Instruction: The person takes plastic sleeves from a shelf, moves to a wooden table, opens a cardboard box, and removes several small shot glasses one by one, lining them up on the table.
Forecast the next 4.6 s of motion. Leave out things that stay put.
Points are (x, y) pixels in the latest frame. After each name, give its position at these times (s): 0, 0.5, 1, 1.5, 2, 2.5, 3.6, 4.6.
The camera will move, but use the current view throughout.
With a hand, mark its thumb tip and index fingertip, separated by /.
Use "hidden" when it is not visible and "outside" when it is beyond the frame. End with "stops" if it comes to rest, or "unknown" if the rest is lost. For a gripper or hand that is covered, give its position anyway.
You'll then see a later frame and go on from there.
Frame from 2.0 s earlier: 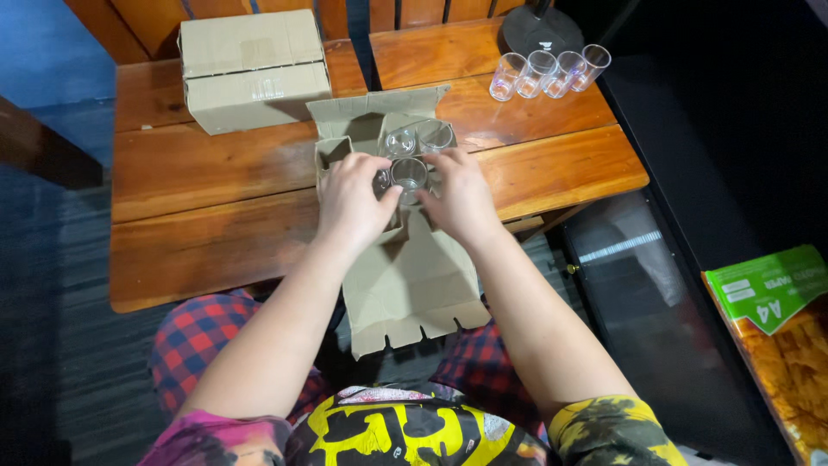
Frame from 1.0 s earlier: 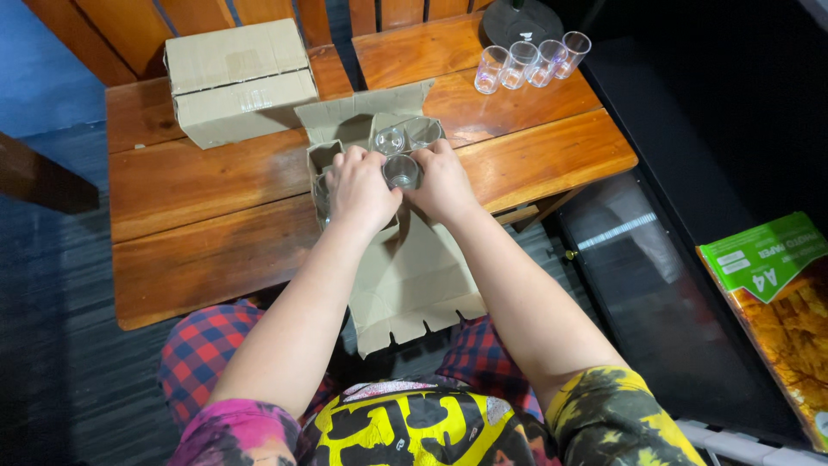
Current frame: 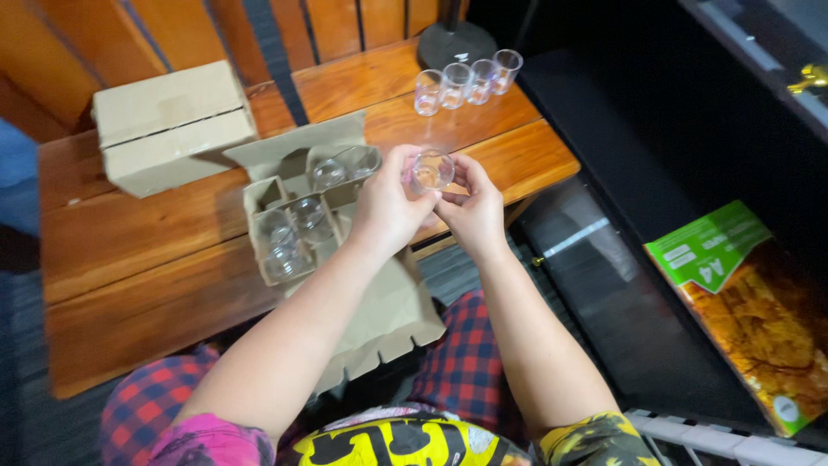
clear shot glass: (430, 172) (495, 144) (514, 98) stops
left hand: (437, 198)/(421, 152) (503, 157)/(494, 121) (524, 118)/(511, 101) (532, 103)/(512, 91) (529, 100)/(516, 94) (538, 115)/(521, 112) (359, 243)/(334, 205) (299, 232)/(291, 210)
right hand: (426, 195)/(447, 157) (486, 156)/(511, 136) (507, 106)/(529, 91) (505, 100)/(531, 84) (509, 97)/(536, 80) (514, 109)/(541, 94) (329, 218)/(331, 202) (312, 238)/(309, 203)

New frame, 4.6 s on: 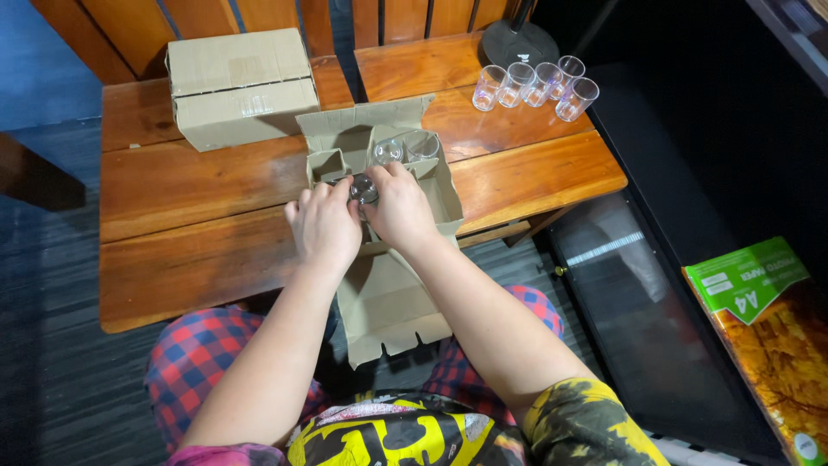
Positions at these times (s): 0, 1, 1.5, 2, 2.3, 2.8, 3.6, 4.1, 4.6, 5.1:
clear shot glass: (364, 189) (369, 188) (441, 165) (505, 153) (544, 140) (556, 112) (560, 102) (557, 109) stops
left hand: (355, 205)/(349, 181) (345, 190)/(352, 175) (427, 163)/(432, 168) (523, 169)/(500, 136) (552, 156)/(542, 122) (557, 133)/(546, 106) (568, 120)/(550, 97) (564, 135)/(557, 129) (555, 160)/(542, 144) (441, 214)/(426, 184)
right hand: (367, 212)/(370, 177) (358, 206)/(376, 168) (431, 186)/(468, 142) (505, 179)/(537, 147) (546, 155)/(570, 134) (556, 128)/(572, 115) (552, 113)/(575, 103) (557, 128)/(572, 121) (524, 149)/(536, 136) (419, 195)/(428, 179)

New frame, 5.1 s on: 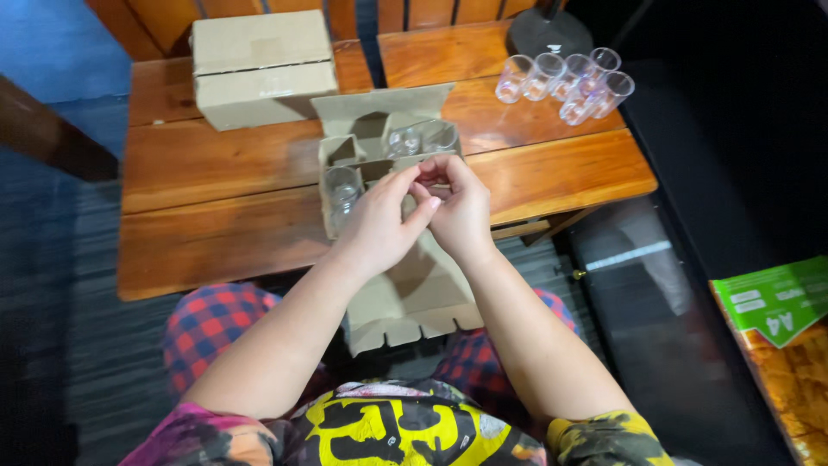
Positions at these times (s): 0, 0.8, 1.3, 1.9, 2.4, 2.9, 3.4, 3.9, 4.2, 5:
clear shot glass: (347, 211) (339, 220) (342, 218) (357, 184) (449, 148) (522, 133) (541, 115) (544, 107) (548, 103) (547, 100)
left hand: (433, 204)/(421, 171) (325, 235)/(323, 213) (329, 233)/(323, 214) (355, 196)/(332, 166) (463, 162)/(440, 134) (532, 158)/(515, 128) (550, 136)/(535, 110) (553, 130)/(543, 113) (554, 128)/(547, 113) (563, 129)/(550, 117)
right hand: (413, 183)/(424, 167) (350, 232)/(337, 204) (341, 237)/(321, 203) (362, 208)/(368, 161) (444, 174)/(482, 146) (515, 154)/(547, 124) (536, 130)/(556, 109) (548, 122)/(564, 103) (551, 119)/(566, 107) (549, 123)/(562, 117)

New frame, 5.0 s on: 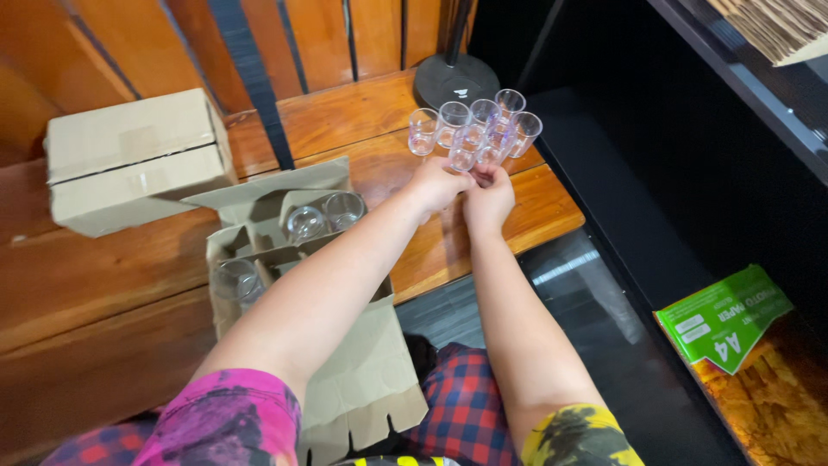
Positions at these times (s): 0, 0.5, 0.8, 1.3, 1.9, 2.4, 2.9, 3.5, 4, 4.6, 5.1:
clear shot glass: (239, 281) (239, 281) (235, 281) (229, 282) (233, 279) (222, 273) (328, 224) (428, 170) (432, 155) (436, 147) (431, 154)
left hand: (478, 182)/(465, 169) (367, 229)/(364, 195) (252, 273)/(251, 244) (206, 312)/(192, 277) (218, 309)/(204, 270) (205, 317)/(182, 265) (316, 263)/(296, 209) (429, 193)/(416, 164) (436, 176)/(419, 153) (445, 176)/(424, 156) (443, 197)/(423, 167)
right hand: (465, 174)/(477, 167) (364, 206)/(368, 200) (261, 258)/(259, 250) (239, 308)/(241, 268) (235, 315)/(247, 272) (224, 307)/(231, 262) (323, 254)/(340, 205) (424, 195)/(444, 169) (430, 177)/(447, 157) (440, 176)/(446, 166) (432, 186)/(442, 184)

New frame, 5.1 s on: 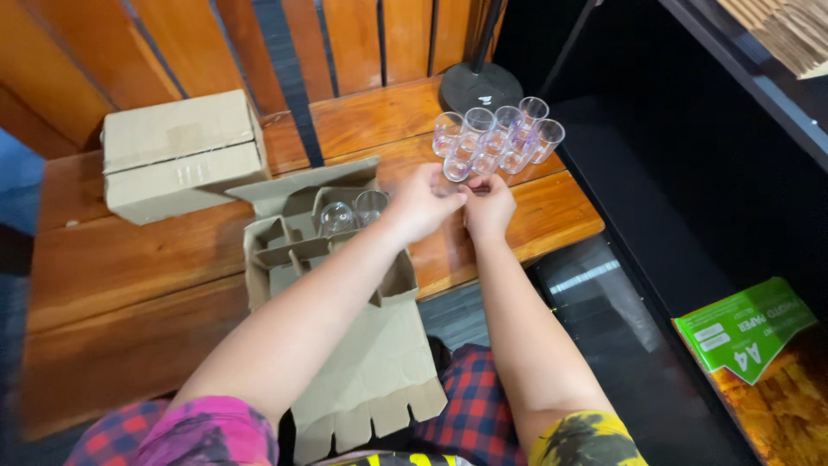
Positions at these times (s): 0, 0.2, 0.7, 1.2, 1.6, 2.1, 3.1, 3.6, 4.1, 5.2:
clear shot glass: (336, 219) (336, 219) (336, 219) (325, 216) (326, 217) (327, 212) (493, 200) (538, 202) (536, 187) (536, 177)
left hand: (476, 197)/(456, 169) (399, 207)/(388, 185) (306, 234)/(299, 217) (309, 228)/(315, 210) (316, 228)/(320, 209) (305, 225)/(310, 208) (496, 209)/(466, 182) (546, 218)/(528, 186) (539, 201)/(526, 181) (570, 250)/(546, 214)
right hand: (461, 189)/(470, 187) (442, 193)/(451, 189) (349, 219)/(351, 203) (322, 232)/(338, 215) (333, 228)/(335, 212) (317, 232)/(333, 208) (485, 229)/(513, 199) (531, 217)/(558, 192) (526, 195)/(552, 178) (536, 220)/(551, 209)

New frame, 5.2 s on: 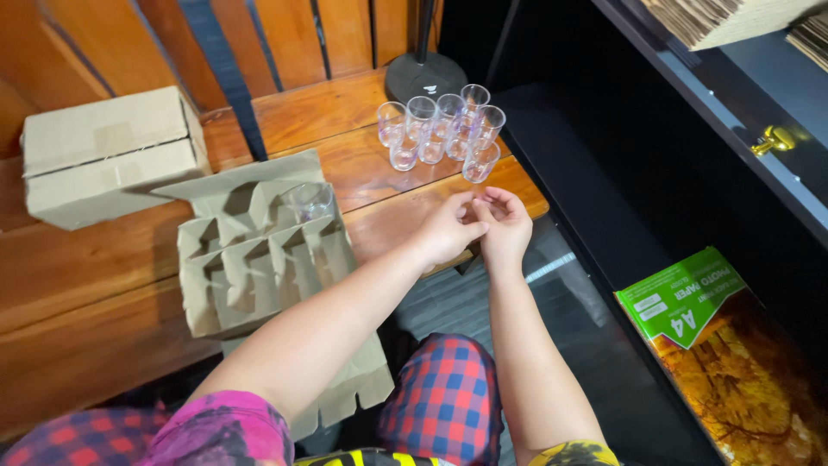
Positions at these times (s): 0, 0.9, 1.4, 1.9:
left hand: (503, 228)/(483, 195) (294, 202)/(282, 184) (298, 218)/(290, 194) (297, 220)/(289, 194)
right hand: (473, 201)/(487, 190) (306, 209)/(323, 183) (302, 211)/(321, 187) (304, 221)/(314, 186)

